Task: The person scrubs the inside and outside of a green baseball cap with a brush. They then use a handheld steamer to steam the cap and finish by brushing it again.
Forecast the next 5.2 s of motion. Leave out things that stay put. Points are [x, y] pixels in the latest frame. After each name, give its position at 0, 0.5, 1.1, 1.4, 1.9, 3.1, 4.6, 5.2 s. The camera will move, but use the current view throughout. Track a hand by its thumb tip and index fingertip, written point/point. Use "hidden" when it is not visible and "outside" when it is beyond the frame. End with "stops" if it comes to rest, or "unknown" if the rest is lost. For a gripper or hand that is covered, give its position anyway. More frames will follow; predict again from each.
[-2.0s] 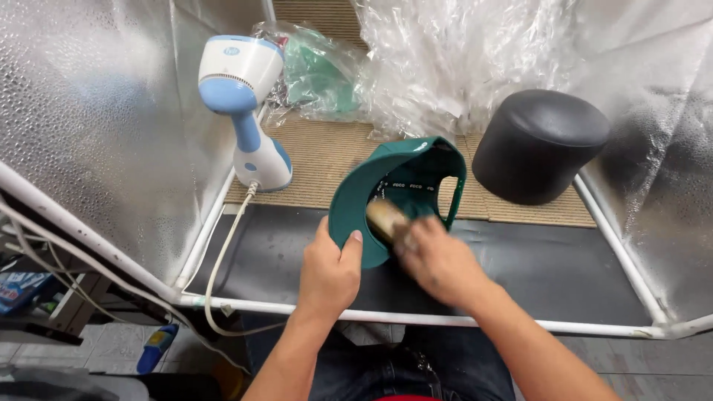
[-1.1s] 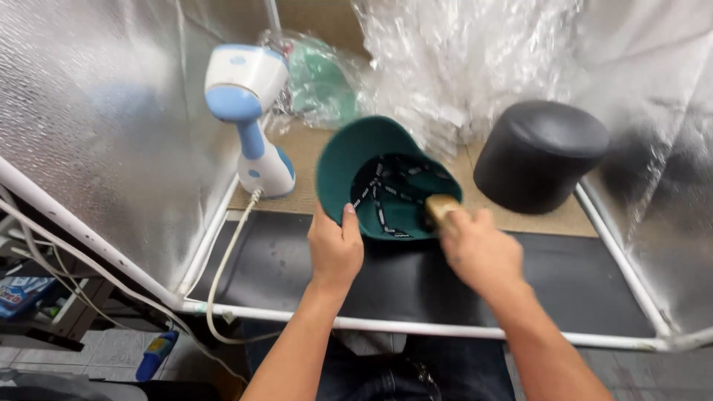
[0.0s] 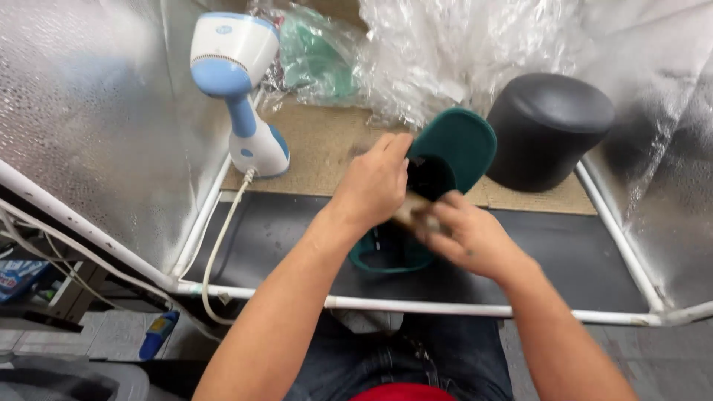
green baseball cap: [429, 184] [410, 154] [399, 227] [399, 227] [399, 225] [505, 114] [422, 204] [421, 196]
wooden bristle brush: [418, 216] [502, 216] [533, 226] [516, 216] [525, 241] [527, 227] stops
left hand: [401, 159]/[411, 143] [358, 147]/[361, 130] [334, 260]/[342, 238] [347, 192]/[317, 176] [355, 189]/[352, 171] [454, 33]/[451, 40] [379, 125]/[380, 112] [378, 96]/[370, 113]
right hand: [424, 237]/[425, 216] [531, 217]/[509, 211] [539, 218]/[538, 213] [523, 207]/[517, 203] [504, 186]/[501, 189] [587, 101]/[591, 47] [440, 138]/[436, 132] [434, 113]/[436, 119]

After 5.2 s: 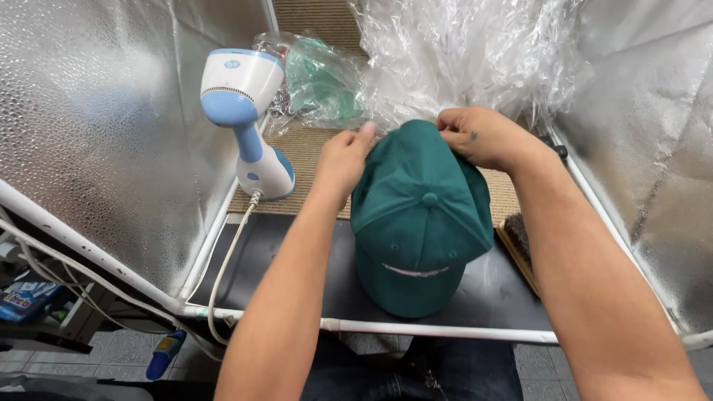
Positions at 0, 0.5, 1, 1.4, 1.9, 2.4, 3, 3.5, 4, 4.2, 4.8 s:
green baseball cap: [420, 218] [422, 218] [424, 215] [430, 209] [417, 229] [417, 225] [413, 229] [414, 230] [413, 228] [414, 229] [407, 230]
wooden bristle brush: [519, 251] [519, 251] [519, 251] [519, 251] [519, 251] [519, 251] [519, 251] [519, 251] [522, 249] [540, 242] [449, 185]
left hand: [375, 124]/[369, 139] [408, 306]/[415, 276] [423, 320]/[442, 302] [446, 311]/[461, 289] [436, 322]/[446, 301] [426, 313]/[447, 291] [416, 312]/[439, 297] [417, 314]/[439, 302] [414, 314]/[441, 299] [411, 319]/[439, 303] [415, 312]/[437, 293]
right hand: [429, 138]/[432, 143] [436, 141]/[426, 158] [426, 141]/[421, 150] [444, 149]/[438, 153] [424, 161]/[417, 162] [478, 188]/[462, 195] [469, 210]/[477, 201] [485, 170]/[472, 153] [509, 253]/[522, 213] [524, 231]/[561, 190] [469, 225]/[461, 183]

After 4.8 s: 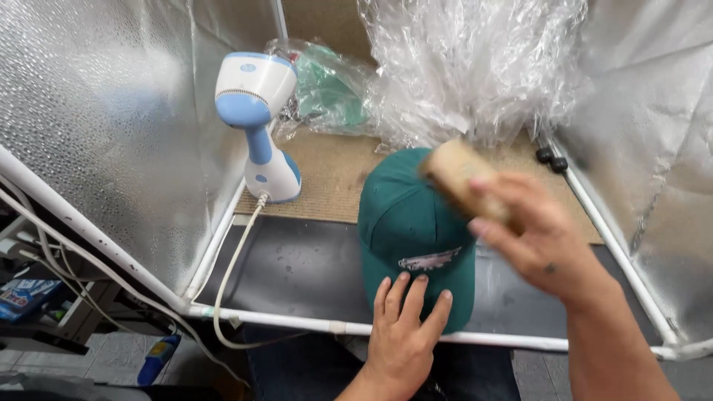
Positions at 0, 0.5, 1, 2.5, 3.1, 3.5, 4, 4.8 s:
wooden bristle brush: [468, 187] [438, 130] [488, 179] [517, 166] [496, 213] [503, 196] [508, 147] [422, 191]
left hand: [424, 314]/[446, 296] [426, 310]/[445, 297] [425, 311]/[445, 295] [405, 312]/[437, 295] [406, 312]/[437, 294] [405, 310]/[438, 294] [442, 329]/[445, 293] [411, 145]/[384, 141]
right hand: [481, 229]/[474, 188] [447, 130]/[439, 118] [461, 162]/[460, 176] [499, 179]/[499, 165] [486, 204]/[478, 212] [490, 221]/[492, 201] [511, 146]/[515, 148] [466, 205]/[484, 168]

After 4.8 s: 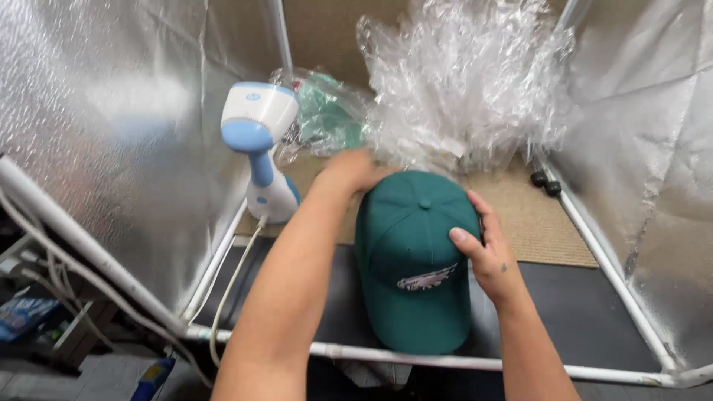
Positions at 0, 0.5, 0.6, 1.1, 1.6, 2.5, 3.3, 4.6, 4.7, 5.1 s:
green baseball cap: [416, 256] [452, 245] [453, 249] [447, 245] [449, 248] [447, 246] [454, 247] [444, 246] [445, 244] [453, 246]
wooden bristle brush: [411, 212] [366, 237] [360, 236] [369, 221] [364, 219] [361, 246] [407, 213] [403, 164] [365, 209] [415, 198]
left hand: [403, 169]/[378, 164] [361, 226]/[358, 227] [352, 232]/[354, 226] [370, 225]/[363, 221] [368, 231]/[347, 212] [360, 259]/[349, 243] [411, 240]/[393, 202] [411, 164]/[399, 170] [389, 191]/[371, 199] [416, 224]/[405, 193]
right hand: [456, 227]/[473, 191] [479, 197]/[461, 173] [492, 195]/[469, 179] [449, 175]/[441, 169] [454, 178]/[443, 172] [451, 179]/[442, 173] [453, 174]/[443, 170] [467, 177]/[457, 170] stops

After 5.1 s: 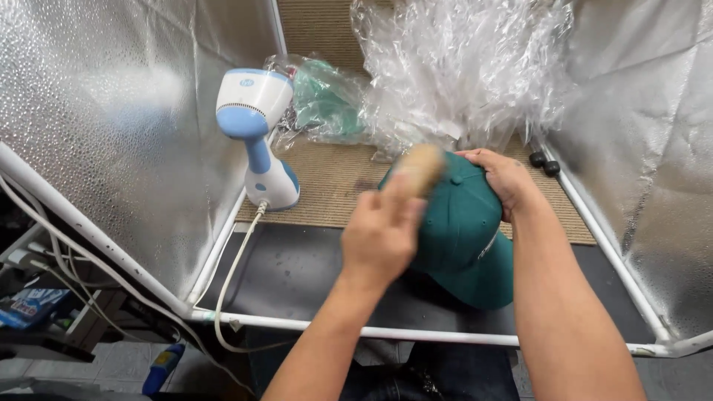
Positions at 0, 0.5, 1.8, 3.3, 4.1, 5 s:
green baseball cap: [455, 227] [448, 222] [447, 227] [453, 242] [446, 221] [423, 233]
wooden bristle brush: [414, 178] [417, 250] [362, 206] [423, 204] [440, 210] [495, 193]
left hand: [416, 204]/[404, 174] [394, 262]/[397, 237] [361, 229]/[349, 193] [430, 231]/[413, 182] [468, 271]/[464, 271] [382, 268]/[387, 261]
right hand: [469, 159]/[458, 154] [468, 155]/[460, 150] [464, 156]/[455, 151] [426, 255]/[414, 201] [453, 235]/[446, 201] [477, 171]/[483, 193]

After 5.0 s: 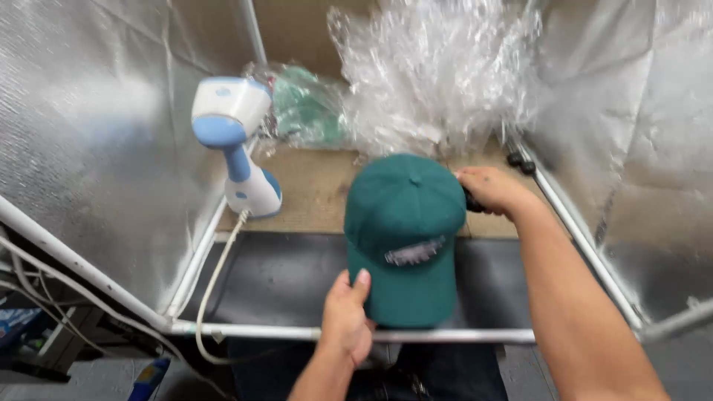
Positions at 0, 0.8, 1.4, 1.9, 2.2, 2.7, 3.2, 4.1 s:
wooden bristle brush: [472, 195] [453, 181] [424, 280] [469, 264] [399, 248] [423, 170] [454, 175] [515, 209]
left hand: [365, 272]/[370, 265] [356, 272]/[366, 268] [347, 272]/[359, 262] [351, 276]/[357, 270] [362, 275]/[352, 258] [362, 272]/[344, 247] [361, 271]/[344, 248] [357, 205]/[336, 192]
right hand: [455, 174]/[461, 195] [467, 200]/[463, 173] [440, 306]/[435, 281] [477, 292]/[479, 265] [414, 277]/[411, 252] [437, 174]/[434, 159] [467, 174]/[463, 185] [447, 167]/[435, 155]

